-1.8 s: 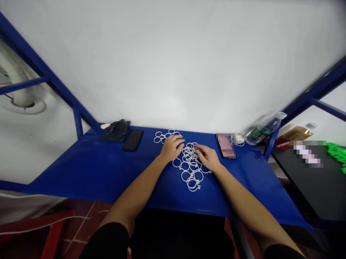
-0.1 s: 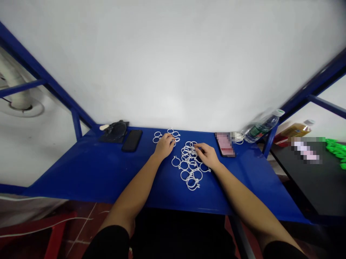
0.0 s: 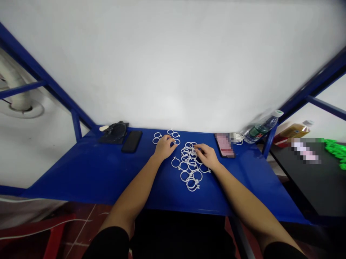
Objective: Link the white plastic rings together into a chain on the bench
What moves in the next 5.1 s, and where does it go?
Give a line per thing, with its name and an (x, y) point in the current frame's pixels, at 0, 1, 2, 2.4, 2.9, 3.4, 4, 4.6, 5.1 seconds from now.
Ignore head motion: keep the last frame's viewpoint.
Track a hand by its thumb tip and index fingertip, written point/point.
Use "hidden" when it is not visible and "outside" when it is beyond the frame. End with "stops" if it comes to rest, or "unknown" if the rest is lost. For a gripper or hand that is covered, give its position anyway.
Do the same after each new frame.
white plastic ring: (177, 142) (187, 145) (199, 146) (200, 145) (200, 147) (201, 147) (203, 144) (204, 142) (202, 144)
white plastic ring: hidden (182, 147) (181, 145) (177, 144) (174, 141) (175, 139) (177, 142) (181, 145) (179, 145)
left hand: (176, 144)/(175, 140) (182, 145)/(184, 146) (182, 148)/(179, 147) (178, 147)/(178, 141) (176, 141)/(176, 139) (173, 139)/(176, 138) (174, 143)/(178, 142) (175, 145)/(180, 146) (176, 145)/(181, 142)
right hand: (196, 149)/(193, 146) (194, 152)/(192, 146) (202, 144)/(199, 145) (204, 142)/(201, 142) (199, 146)/(198, 147) (200, 147)/(199, 147) (204, 146)/(200, 145) (208, 146)/(203, 149) (204, 148)/(199, 142)

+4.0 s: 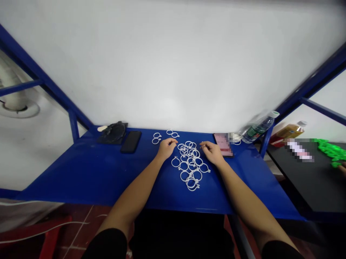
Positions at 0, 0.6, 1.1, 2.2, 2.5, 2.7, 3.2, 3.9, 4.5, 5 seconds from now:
white plastic ring: (157, 135) (157, 135) (157, 135) (159, 136) (166, 140) (175, 139) (192, 147) (202, 143) stops
white plastic ring: (155, 141) (155, 141) (155, 141) hidden hidden hidden (188, 145) (180, 140) (183, 140) (183, 140)
left hand: (174, 143)/(177, 143) (175, 146)/(179, 146) (176, 146)/(181, 143) (160, 141)/(161, 136) (165, 143)/(168, 141) (174, 143)/(177, 141) (187, 152)/(193, 148) (181, 143)/(184, 142) (180, 142)/(182, 138) (180, 142)/(183, 142)

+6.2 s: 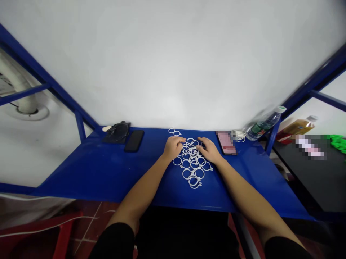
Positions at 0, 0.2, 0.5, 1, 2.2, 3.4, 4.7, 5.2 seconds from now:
white plastic ring: (171, 130) (172, 130) (177, 133) (189, 142) (189, 140) (184, 139) hidden hidden
white plastic ring: (177, 133) (177, 132) (176, 136) (191, 138) (204, 140) (203, 141) hidden hidden
left hand: (179, 142)/(185, 141) (179, 134)/(177, 131) (174, 136)/(174, 136) (190, 143)/(191, 144) (191, 143)/(188, 133) (184, 141)/(186, 139) (186, 143)/(185, 138) (192, 155)/(189, 148)
right hand: (197, 146)/(196, 139) (196, 146)/(195, 139) (199, 145)/(195, 140) (196, 151)/(193, 144) (202, 146)/(197, 142) (203, 146)/(198, 145) (198, 148)/(194, 144) (191, 156)/(189, 145)

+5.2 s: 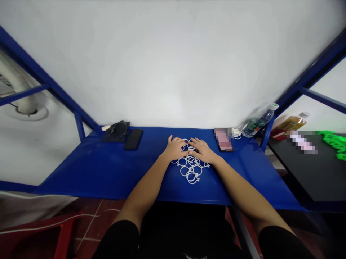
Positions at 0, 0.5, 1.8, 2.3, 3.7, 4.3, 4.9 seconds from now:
left hand: (190, 151)/(188, 146) (191, 152)/(190, 143) (192, 153)/(191, 145) (193, 155)/(187, 152) (189, 144)/(192, 142) stops
right hand: (189, 152)/(187, 143) (188, 158)/(185, 144) (200, 146)/(192, 144) (197, 150)/(191, 149) (192, 148)/(194, 148) stops

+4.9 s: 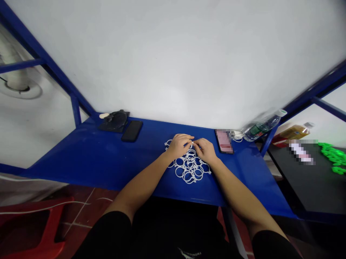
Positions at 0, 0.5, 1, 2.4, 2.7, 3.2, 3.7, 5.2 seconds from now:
white plastic ring: (192, 144) (196, 137) (188, 126) stops
white plastic ring: hidden hidden hidden (192, 148) (193, 144) (192, 140) (194, 141) (194, 130)
left hand: (191, 142)/(192, 144) (186, 139)/(187, 137) (185, 144)/(186, 144) (192, 145)/(193, 145) (192, 144)/(194, 142) (191, 143)/(192, 144) stops
right hand: (194, 144)/(192, 145) (199, 139)/(196, 135) (194, 143)/(194, 141) (194, 146)/(192, 146) (196, 144)/(194, 144) (195, 145)/(191, 143) (193, 146)/(191, 144) (193, 145)/(190, 141)

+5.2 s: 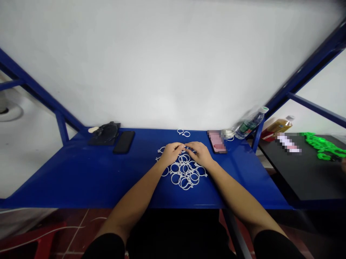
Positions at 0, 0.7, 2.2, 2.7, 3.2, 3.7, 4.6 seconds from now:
white plastic ring: (185, 148) (186, 148) (173, 135) stops
white plastic ring: hidden hidden hidden (193, 152) (188, 147) (185, 145) (178, 138)
left hand: (183, 145)/(185, 149) (185, 148)/(186, 150) (180, 150)/(182, 147) (185, 156)/(186, 156) (186, 148)/(186, 148) (181, 145)/(182, 146) (182, 152)/(181, 143)
right hand: (187, 150)/(183, 146) (187, 150)/(184, 147) (195, 150)/(191, 149) (195, 155)/(191, 154) (188, 151)/(187, 152) (188, 149)/(186, 148) (187, 151)/(185, 151)

